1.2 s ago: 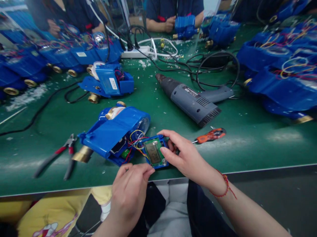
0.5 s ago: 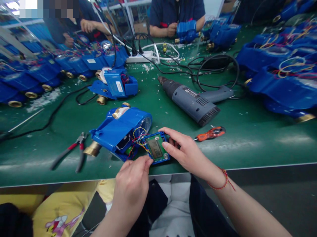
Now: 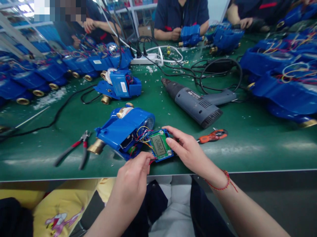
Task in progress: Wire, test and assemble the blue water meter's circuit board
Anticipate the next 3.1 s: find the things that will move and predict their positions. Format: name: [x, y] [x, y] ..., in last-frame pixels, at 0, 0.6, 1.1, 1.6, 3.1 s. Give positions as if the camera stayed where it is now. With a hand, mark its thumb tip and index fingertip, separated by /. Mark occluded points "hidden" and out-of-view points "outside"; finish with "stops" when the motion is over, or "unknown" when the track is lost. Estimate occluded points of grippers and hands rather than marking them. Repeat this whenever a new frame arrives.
left hand: [149, 159]/[155, 162] [156, 157]/[153, 170] [154, 160]/[153, 170] [146, 163]/[149, 173] unknown

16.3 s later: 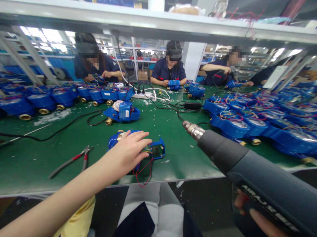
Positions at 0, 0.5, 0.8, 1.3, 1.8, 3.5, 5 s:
blue water meter body with brass fittings: [120, 147] [129, 148] stops
gray heat gun: hidden [283, 179] [284, 182] [283, 183] [277, 187] [238, 186] hidden
left hand: [145, 152]/[151, 144] [156, 152]/[171, 138] [156, 150]/[172, 137] [155, 147]/[174, 135] [156, 148]/[173, 135] [139, 117]/[139, 116] [202, 218]/[203, 198]

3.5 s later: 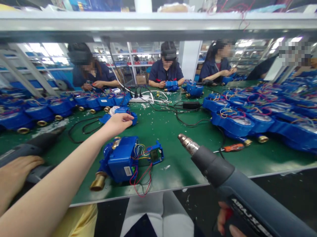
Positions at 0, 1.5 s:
left hand: [133, 122]/[134, 121] [208, 233]/[208, 208]

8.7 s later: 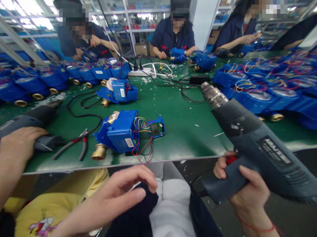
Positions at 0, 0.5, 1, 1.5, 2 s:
gray heat gun: [258, 148] [221, 113] [226, 114] stops
left hand: [147, 190]/[157, 190] [149, 126]/[153, 114] [156, 132]/[168, 116] [154, 130]/[165, 114] [151, 130]/[164, 114]
right hand: [241, 168]/[229, 156] [212, 128]/[204, 123] stops

